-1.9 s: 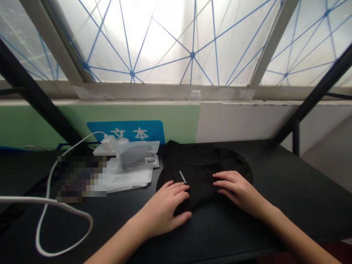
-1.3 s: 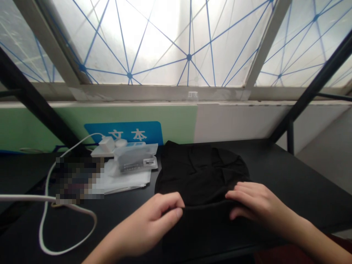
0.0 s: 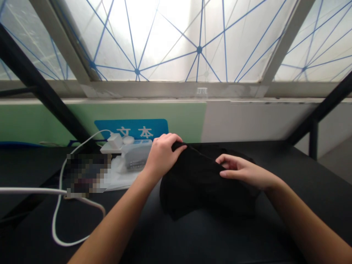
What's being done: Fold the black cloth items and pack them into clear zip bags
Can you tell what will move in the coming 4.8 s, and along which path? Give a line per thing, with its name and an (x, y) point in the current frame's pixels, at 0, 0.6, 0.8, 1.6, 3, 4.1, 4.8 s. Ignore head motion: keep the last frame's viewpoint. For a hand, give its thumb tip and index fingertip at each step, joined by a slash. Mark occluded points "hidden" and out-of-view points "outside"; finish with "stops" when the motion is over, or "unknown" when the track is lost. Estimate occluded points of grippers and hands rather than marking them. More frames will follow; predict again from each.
black cloth with white logo: (206, 180) (214, 190) (216, 192) (212, 182) (194, 190) (193, 187) (200, 188)
left hand: (186, 147)/(184, 146) (215, 219)/(220, 198) (215, 210)/(218, 202) (207, 188)/(201, 195) (189, 190)/(189, 178) (182, 174)/(186, 176) (189, 193)/(196, 179)
right hand: (219, 174)/(218, 169) (217, 179)/(221, 176) (219, 175)/(226, 176) (228, 190)/(224, 193) (200, 200)/(195, 180) (199, 175)/(197, 174) (202, 173)/(206, 179)

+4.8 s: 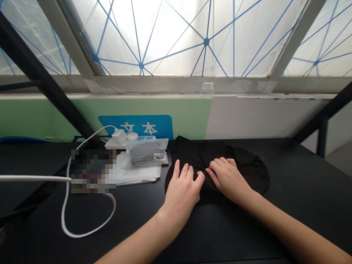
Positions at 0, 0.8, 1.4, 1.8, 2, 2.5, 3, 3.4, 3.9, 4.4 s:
black cloth with white logo: (206, 183) (209, 182) (201, 181) (202, 182) (208, 175) (251, 152) (233, 169) (232, 172) (218, 189) (211, 183)
frosted clear zip bag: (137, 172) (137, 172) (137, 174) (140, 170) (160, 165) (204, 155) (201, 155) (198, 146) (199, 154) (198, 154)
left hand: (195, 189)/(202, 175) (195, 176)/(197, 167) (144, 179)/(148, 175) (143, 168)/(146, 168) (169, 164)/(171, 167) (212, 167)/(214, 162) (203, 167)/(202, 170) (194, 150)/(194, 155) (201, 169)/(201, 172) (198, 166)/(200, 169)
right hand: (208, 169)/(212, 175) (214, 180)/(206, 165) (218, 182)/(196, 172) (221, 185)/(197, 172) (218, 172)/(206, 161) (244, 152)/(256, 136) (234, 168)/(232, 154) (233, 174)/(230, 159) (223, 194)/(207, 184) (215, 192)/(200, 184)

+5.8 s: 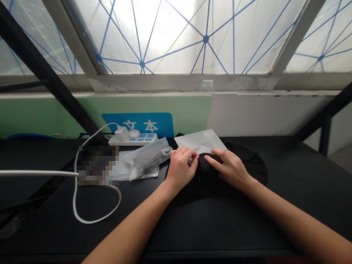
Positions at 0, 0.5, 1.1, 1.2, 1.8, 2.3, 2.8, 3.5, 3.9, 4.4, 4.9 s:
black cloth with white logo: (208, 166) (208, 163) (210, 161) (208, 161) (209, 160) (209, 158) (209, 157) (209, 157) (204, 156) (200, 157) (199, 155)
frosted clear zip bag: (200, 144) (203, 145) (206, 146) (205, 147) (207, 149) (202, 147) (202, 148) (206, 152) (203, 151) (198, 152) (198, 151)
left hand: (196, 157)/(197, 160) (200, 158)/(201, 160) (201, 153)/(199, 165) (200, 154)/(200, 164) (199, 159)/(204, 161) (192, 158)/(193, 156) (206, 165)/(213, 160) (209, 161)/(209, 155) (192, 161)/(193, 161) (200, 171)/(200, 173) (187, 157)/(188, 159)
right hand: (220, 162)/(206, 159) (218, 161)/(208, 155) (212, 163)/(214, 157) (210, 163)/(212, 157) (210, 158)/(206, 155) (229, 154)/(224, 154) (222, 158)/(221, 158) (222, 160)/(220, 162) (217, 161)/(214, 151) (213, 155)/(206, 157) (217, 158)/(217, 154)

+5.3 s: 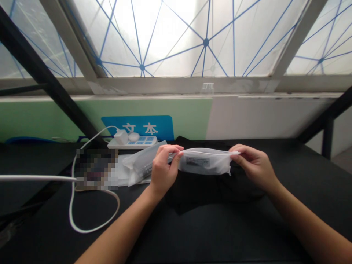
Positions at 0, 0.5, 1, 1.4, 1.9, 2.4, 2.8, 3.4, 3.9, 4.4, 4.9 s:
black cloth with white logo: (203, 163) (214, 171) (205, 164) (217, 175) (211, 157) (213, 173) (210, 171) (207, 174) (205, 176) stops
frosted clear zip bag: (204, 161) (212, 167) (204, 162) (214, 171) (211, 157) (212, 173) (206, 168) (203, 171) (203, 174) stops
left hand: (180, 152)/(179, 154) (234, 155)/(233, 152) (195, 149)/(197, 151) (226, 158)/(223, 161) (186, 145)/(186, 149) (206, 166)/(209, 157) (216, 178)/(212, 160) (216, 185)/(208, 161) (213, 190)/(207, 162) (184, 158)/(187, 150) (186, 157)/(189, 152)
right hand: (231, 155)/(231, 159) (231, 156)/(234, 160) (248, 141)/(247, 145) (227, 160)/(227, 164) (239, 142)/(237, 146) (220, 154)/(220, 153) (211, 177)/(204, 158) (208, 183)/(205, 163) (212, 181)/(206, 163) (225, 163)/(223, 159) (217, 173)/(222, 154)

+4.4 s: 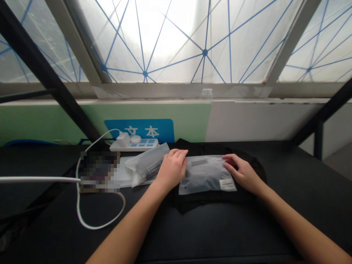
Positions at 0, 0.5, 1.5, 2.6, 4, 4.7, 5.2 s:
black cloth with white logo: (206, 175) (205, 175) (152, 159) (153, 150) stops
frosted clear zip bag: (207, 175) (206, 175) (152, 157) (155, 149) stops
black cloth with white logo: (220, 192) (220, 192) (220, 192) (216, 180) (221, 182) (225, 189) (237, 191)
right hand: (224, 163)/(223, 160) (217, 173)/(222, 155) (161, 166)/(165, 144) (239, 196)/(232, 190) (247, 180)/(245, 178) (248, 183)/(253, 183) (243, 184)/(240, 182)

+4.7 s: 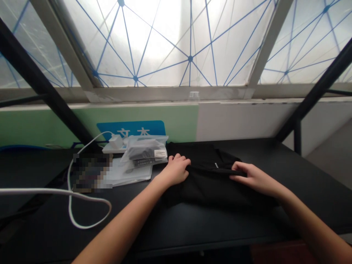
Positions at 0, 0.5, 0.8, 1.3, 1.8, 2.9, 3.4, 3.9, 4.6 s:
black cloth with white logo: (209, 183) (217, 183) (218, 185) (211, 177) (203, 167) (204, 174) (203, 173) (201, 175) (194, 173)
left hand: (184, 171)/(190, 168) (200, 144)/(209, 140) (207, 210)/(227, 191) (206, 184)/(203, 191) (187, 159)/(198, 166) (194, 177)/(194, 166) (193, 178)/(196, 171) (199, 192)/(199, 184) (187, 165)/(181, 157)
right hand: (230, 177)/(235, 177) (223, 178)/(222, 176) (234, 189)/(231, 181) (225, 207)/(222, 178) (206, 165)/(202, 159) (193, 154)/(197, 156) (192, 151)/(193, 152) (215, 201)/(201, 182) (200, 176)/(199, 160)

